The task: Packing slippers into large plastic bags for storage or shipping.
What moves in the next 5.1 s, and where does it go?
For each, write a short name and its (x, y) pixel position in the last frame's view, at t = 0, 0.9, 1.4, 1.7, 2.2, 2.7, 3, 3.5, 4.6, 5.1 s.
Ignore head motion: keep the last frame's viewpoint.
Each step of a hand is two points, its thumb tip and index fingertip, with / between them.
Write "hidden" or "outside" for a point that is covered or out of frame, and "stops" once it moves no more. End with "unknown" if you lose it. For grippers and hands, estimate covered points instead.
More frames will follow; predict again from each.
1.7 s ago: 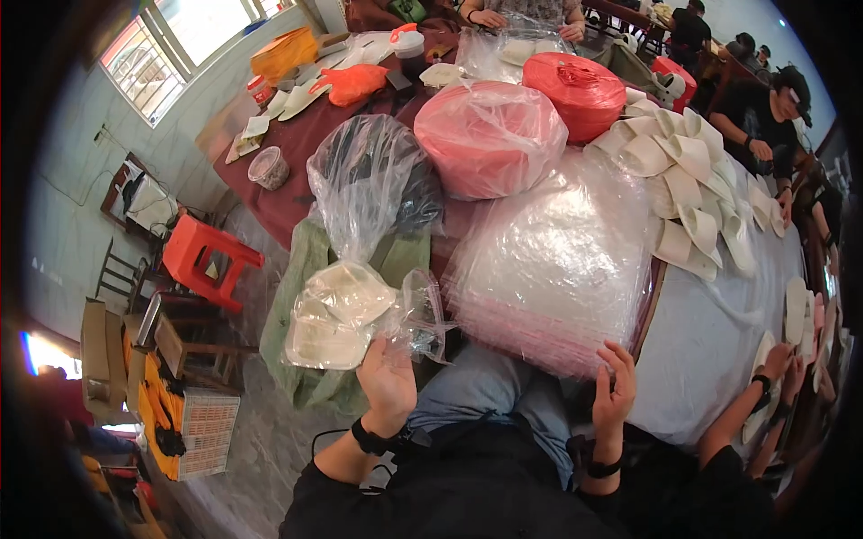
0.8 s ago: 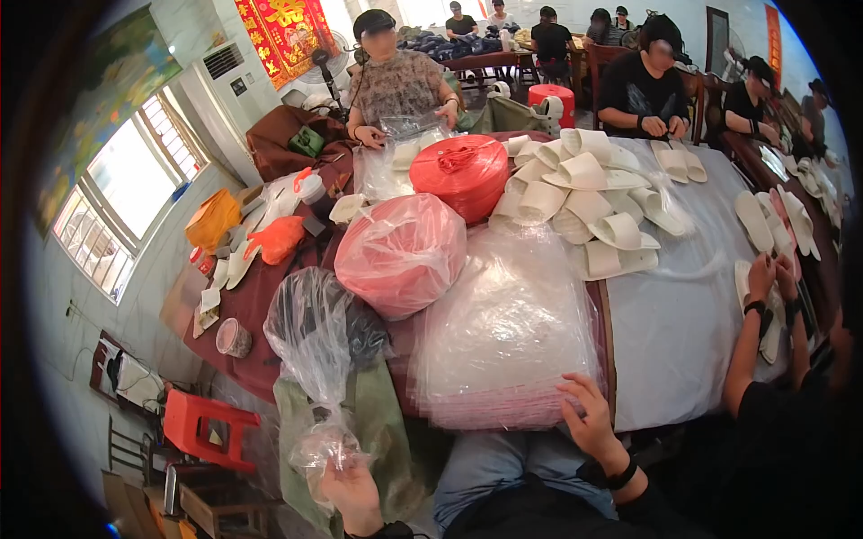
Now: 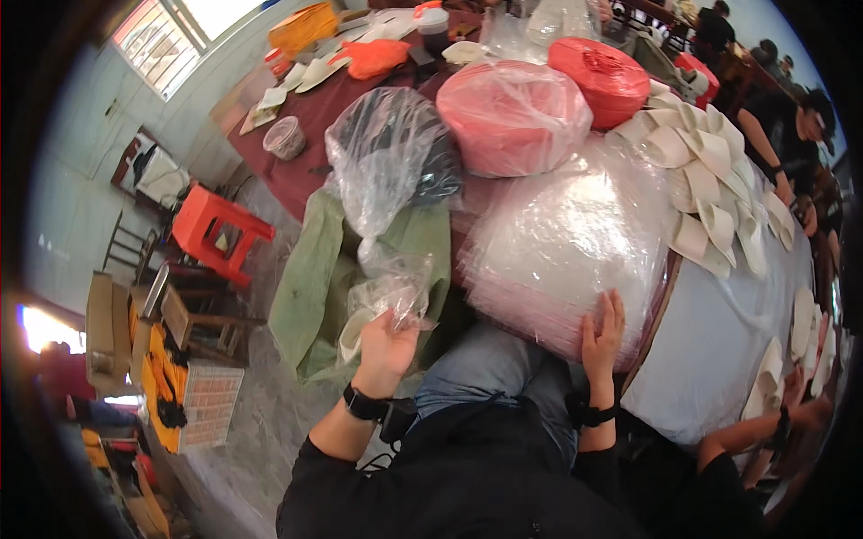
bagged pair of white slippers: (382, 310) (348, 290) hidden hidden hidden hidden hidden hidden hidden hidden
white slipper: (717, 229) (717, 229) (717, 229) (717, 229) (717, 229) (717, 229) (717, 229) (717, 229) (707, 246) (705, 296)
left hand: (386, 308)/(396, 297) (337, 306)/(331, 304) (432, 285)/(421, 256) (498, 299)/(511, 285) (517, 291)/(534, 281) (516, 295)/(532, 282) (526, 295)/(537, 282) (518, 298)/(531, 284) (516, 304)/(530, 292) (521, 305)/(535, 292)
right hand: (589, 317)/(604, 294) (582, 323)/(599, 299) (577, 320)/(594, 297) (623, 314)/(629, 292) (586, 356)/(562, 317) (684, 283)/(676, 267) (691, 277)/(689, 263) (708, 254)/(726, 253) (703, 253)/(702, 260) (700, 311)/(699, 308)

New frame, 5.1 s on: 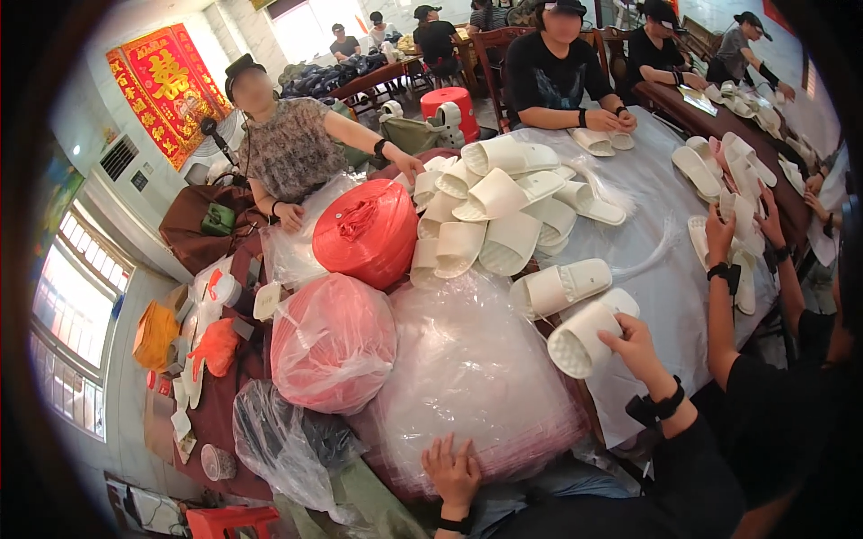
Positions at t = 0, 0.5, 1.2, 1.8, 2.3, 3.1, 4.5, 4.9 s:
white slipper: (591, 331) (606, 364) (582, 339) (584, 355) (600, 448) (585, 474) (530, 503) (520, 496)
white slipper: (561, 287) (561, 287) (561, 287) (591, 308) (584, 406) (562, 435) (537, 460) (534, 457)
left hand: (469, 458)/(469, 443) (466, 455)/(466, 440) (462, 454)/(464, 438) (461, 453)/(462, 438) (461, 460)/(455, 439) (451, 462)/(442, 432) (434, 442)/(437, 420) (444, 441)/(447, 421)
right hand: (601, 334)/(600, 328) (609, 359)/(613, 359) (569, 334)/(578, 303) (583, 314)/(575, 319) (611, 394)/(591, 404) (579, 427)/(562, 434) (539, 463)/(522, 470) (546, 465)/(525, 459)

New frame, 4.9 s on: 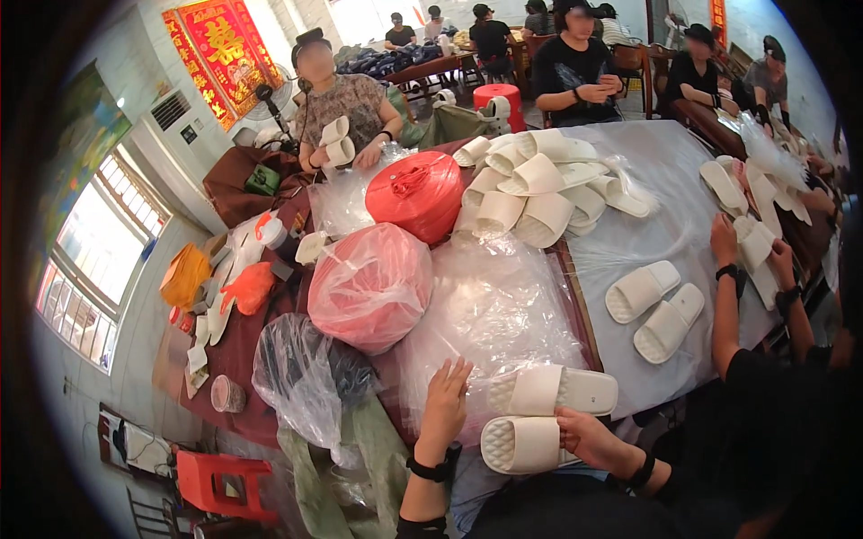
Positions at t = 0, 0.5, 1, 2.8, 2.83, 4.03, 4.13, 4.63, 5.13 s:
white slipper: (529, 445) (531, 432) (539, 422) (528, 363) (526, 363) (493, 360) (501, 352) stops
white slipper: (550, 391) (564, 383) (569, 374) (573, 329) (570, 329) (520, 318) (532, 312) (535, 334) (535, 334)
clear plastic bag: (485, 330) (483, 331) (480, 344) (553, 356) (555, 356) (504, 362) (507, 352) (616, 366) (616, 366)
bundle of clear plastic bags: hidden hidden hidden (774, 245) (774, 245) (774, 245) (774, 245) (774, 245) (763, 167)
left hand: (463, 386)/(470, 364) (481, 388)/(481, 362) (491, 395)/(489, 368) (518, 424)/(481, 381) (511, 414)/(472, 376) (491, 390)/(477, 368) (486, 386)/(470, 357) (497, 382)/(488, 344) (517, 367)/(512, 310)
right hand: (556, 420)/(537, 414) (571, 418)/(549, 400) (584, 417)/(560, 394) (555, 384)/(553, 354) (548, 391)/(543, 364) (634, 375)/(615, 360) (650, 324)/(642, 305) (731, 278)/(740, 291) (802, 247)/(772, 247)

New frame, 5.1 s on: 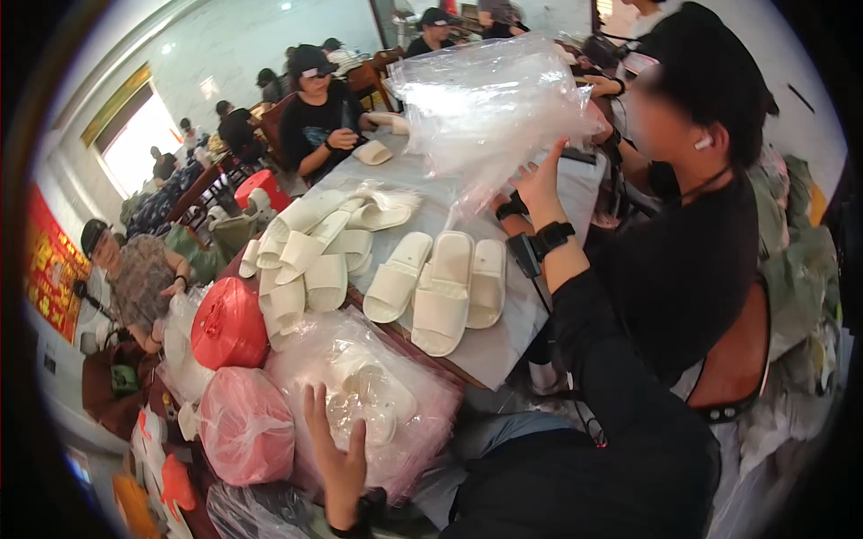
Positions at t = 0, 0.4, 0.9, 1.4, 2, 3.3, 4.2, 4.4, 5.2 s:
bundle of clear plastic bags: (492, 105) (423, 117) (412, 133) (396, 147) (261, 209) (208, 354) (209, 346) (207, 339) hidden
left hand: (358, 424)/(318, 388) (443, 214)/(412, 123) (455, 217)/(422, 149) (378, 201)/(368, 171) (213, 275)/(208, 266) (218, 383)/(218, 385) (195, 384)/(202, 374) (186, 381)/(190, 374) outside
right hand: (561, 141)/(537, 161) (508, 161)/(475, 158) (487, 166)/(450, 165) (411, 209)/(400, 175) (399, 297)/(384, 240) (428, 340)/(410, 319) (431, 346)/(413, 324) (433, 352)/(412, 330) (420, 383)/(432, 374)

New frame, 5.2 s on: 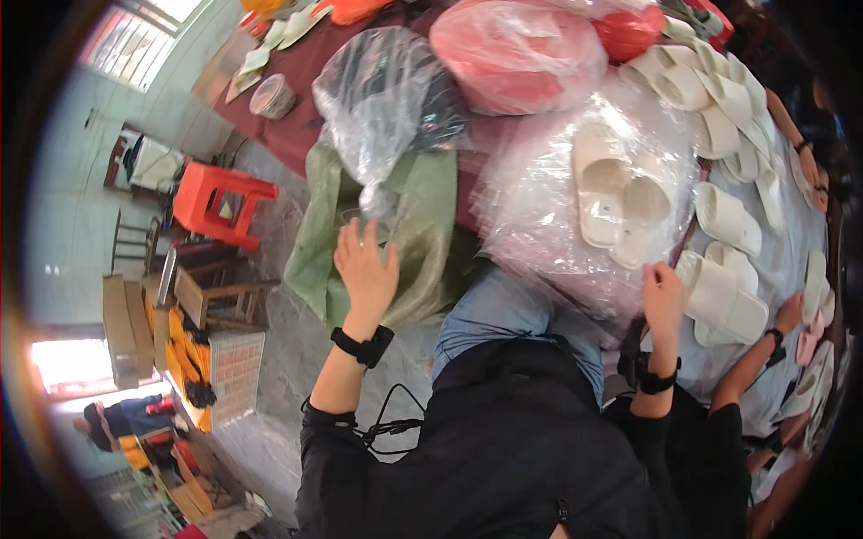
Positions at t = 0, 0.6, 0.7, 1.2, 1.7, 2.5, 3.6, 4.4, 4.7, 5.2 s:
white slipper: (600, 186) (482, 241) (345, 345) (389, 287) hidden hidden hidden hidden hidden hidden
white slipper: (642, 216) (525, 227) (404, 255) (397, 249) hidden hidden hidden hidden hidden hidden
clear plastic bag: (607, 209) (433, 342) (395, 343) (394, 273) (405, 262) hidden hidden hidden hidden hidden
green woven sack: (378, 243) (378, 243) (378, 243) (378, 243) (375, 248) (374, 251) (435, 216) stops
pair of white slippers: hidden hidden hidden (740, 249) (740, 249) (740, 249) (740, 249) (726, 242) (726, 237) (733, 238)
left hand: (399, 247)/(385, 225) (370, 397)/(370, 378) (354, 417)/(354, 399) (398, 340)/(403, 327) (397, 330)/(401, 310) (329, 329)/(322, 318) (549, 257)/(561, 239) stops
right hand: (648, 265)/(653, 276) (496, 312)/(441, 283) (441, 276)/(391, 257) (406, 277)/(400, 253) (448, 294)/(430, 269) (456, 293)/(453, 296) (705, 281)/(719, 273) (729, 215)/(739, 208) (738, 213)/(755, 219) (740, 211)/(741, 205)

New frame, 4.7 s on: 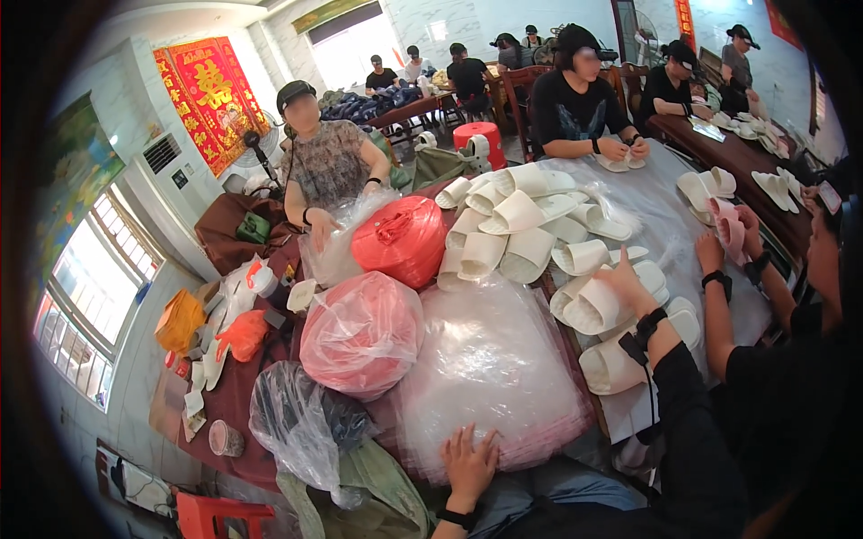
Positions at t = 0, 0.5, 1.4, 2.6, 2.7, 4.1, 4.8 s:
pair of white slippers: (607, 296) (608, 294) (505, 404) (540, 473) (539, 474) (545, 459) (572, 445)
right hand: (596, 273)/(614, 253) (594, 272)/(593, 266) (503, 393)/(513, 373) (574, 466)/(550, 468) (572, 468)/(548, 469) (575, 461)/(553, 456) (583, 443)/(568, 451)

